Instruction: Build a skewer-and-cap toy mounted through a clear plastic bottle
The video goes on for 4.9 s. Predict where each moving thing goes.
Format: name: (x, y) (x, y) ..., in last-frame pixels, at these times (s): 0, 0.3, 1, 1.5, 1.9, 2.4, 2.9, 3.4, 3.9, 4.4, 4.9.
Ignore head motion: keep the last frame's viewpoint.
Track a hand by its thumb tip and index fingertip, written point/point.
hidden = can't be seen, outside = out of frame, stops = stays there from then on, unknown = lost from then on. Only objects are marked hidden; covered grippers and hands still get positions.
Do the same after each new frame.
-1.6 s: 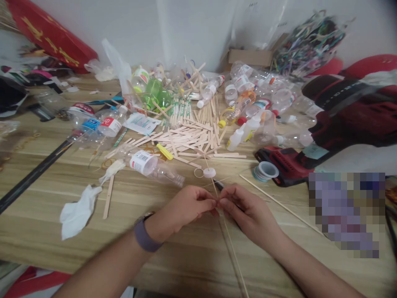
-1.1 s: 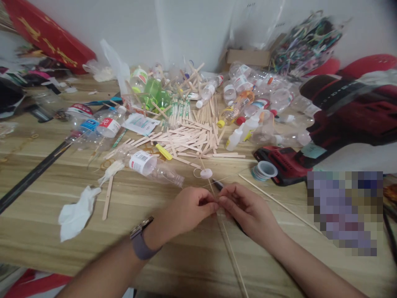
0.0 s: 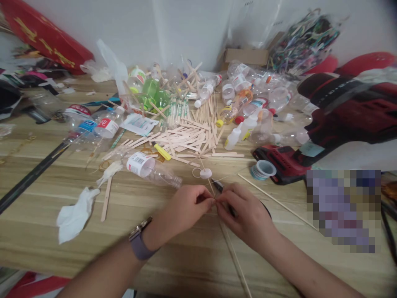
left hand: (213, 201)/(213, 207) (214, 202)/(215, 208) (215, 196)/(214, 204) (219, 196)/(213, 203) (218, 196)/(211, 203) (218, 195)/(212, 201) (210, 196)/(215, 201) (209, 196)/(215, 202) (209, 196)/(214, 202) (211, 197)/(215, 200) (205, 194)/(212, 195)
right hand: (220, 202)/(218, 207) (220, 205)/(216, 211) (221, 199)/(219, 204) (218, 201)/(215, 204) (227, 195)/(223, 202) (223, 195)/(225, 207) (228, 184)/(232, 197) (225, 192)/(226, 207) (224, 196)/(224, 205) (223, 193)/(224, 203) (224, 190)/(219, 194)

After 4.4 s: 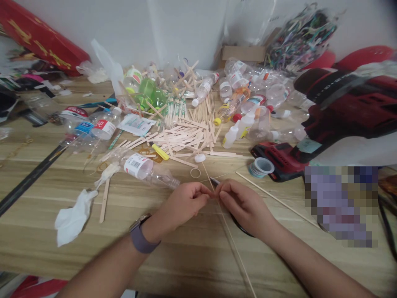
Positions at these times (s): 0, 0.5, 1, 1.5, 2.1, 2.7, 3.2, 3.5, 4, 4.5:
wooden skewer with white bottle cap: (223, 219) (217, 219) (219, 220) (220, 222) (216, 222) (216, 222) (215, 222) (217, 223) (220, 222) (222, 223)
left hand: (209, 196)/(213, 199) (203, 193)/(210, 194) (206, 194)/(209, 194) (207, 193)/(211, 193) (206, 195)/(206, 197) (205, 197)/(205, 198) (205, 198)/(206, 199) (203, 197)/(208, 193) (202, 195)/(206, 192) (204, 194)/(207, 199)
right hand: (220, 192)/(222, 202) (222, 188)/(217, 192) (218, 190)/(211, 192) (216, 194)/(209, 194) (215, 197)/(206, 195) (216, 195)/(213, 197) (214, 198)/(211, 202) (217, 198)/(215, 203) (218, 195)/(218, 200) (218, 195)/(217, 201)

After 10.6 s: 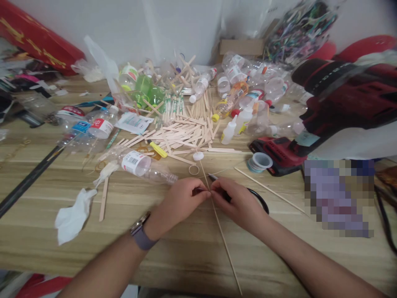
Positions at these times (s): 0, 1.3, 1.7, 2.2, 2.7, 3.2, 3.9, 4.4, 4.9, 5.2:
right hand: (213, 192)/(215, 198) (209, 194)/(211, 202) (215, 194)/(215, 200) (213, 191)/(215, 197) (213, 192)/(214, 198) (213, 191)/(212, 198) (216, 189)/(212, 193) (213, 189)/(209, 191) (213, 190)/(213, 194) (216, 190)/(215, 195)

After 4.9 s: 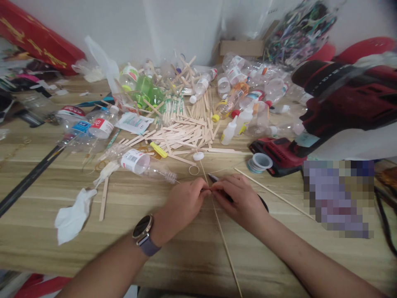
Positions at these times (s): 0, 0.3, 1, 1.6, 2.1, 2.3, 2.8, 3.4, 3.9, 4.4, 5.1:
wooden skewer with white bottle cap: (218, 219) (218, 219) (226, 214) (210, 218) (210, 218) (211, 217) (211, 217) (213, 216) (212, 217) (215, 215) (209, 217)
left hand: (204, 190)/(205, 194) (205, 191)/(206, 195) (205, 181)/(200, 189) (214, 193)/(208, 203) (214, 190)/(206, 199) (212, 186)/(205, 194) (212, 184)/(206, 194) (205, 190)/(208, 189) (204, 197)/(202, 206) (205, 192)/(205, 200) (205, 197)/(205, 205)
right hand: (213, 190)/(213, 195) (216, 190)/(215, 196) (228, 181)/(234, 183) (216, 198)/(218, 202) (216, 194)/(217, 198) (215, 192)/(214, 195) (215, 195)/(217, 204) (217, 197)/(215, 199) (219, 198)/(213, 203) (220, 196)/(212, 197) (217, 199)/(208, 200)

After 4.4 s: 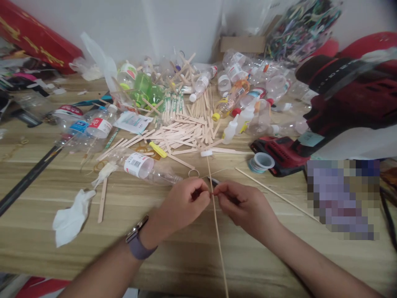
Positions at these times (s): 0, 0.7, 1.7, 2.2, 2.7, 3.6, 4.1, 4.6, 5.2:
left hand: (205, 193)/(206, 201) (206, 198)/(206, 206) (202, 197)/(207, 203) (207, 196)/(204, 208) (209, 199)/(205, 211) (214, 188)/(212, 204) (217, 196)/(207, 211) (213, 195)/(206, 209) (207, 199)/(208, 207)
right hand: (221, 197)/(213, 199) (217, 200)/(209, 201) (219, 200)/(212, 201) (212, 202)/(212, 202) (213, 206)/(214, 207) (219, 200)/(216, 199) (220, 203)/(213, 208) (219, 201)/(212, 204) (220, 200)/(213, 203)

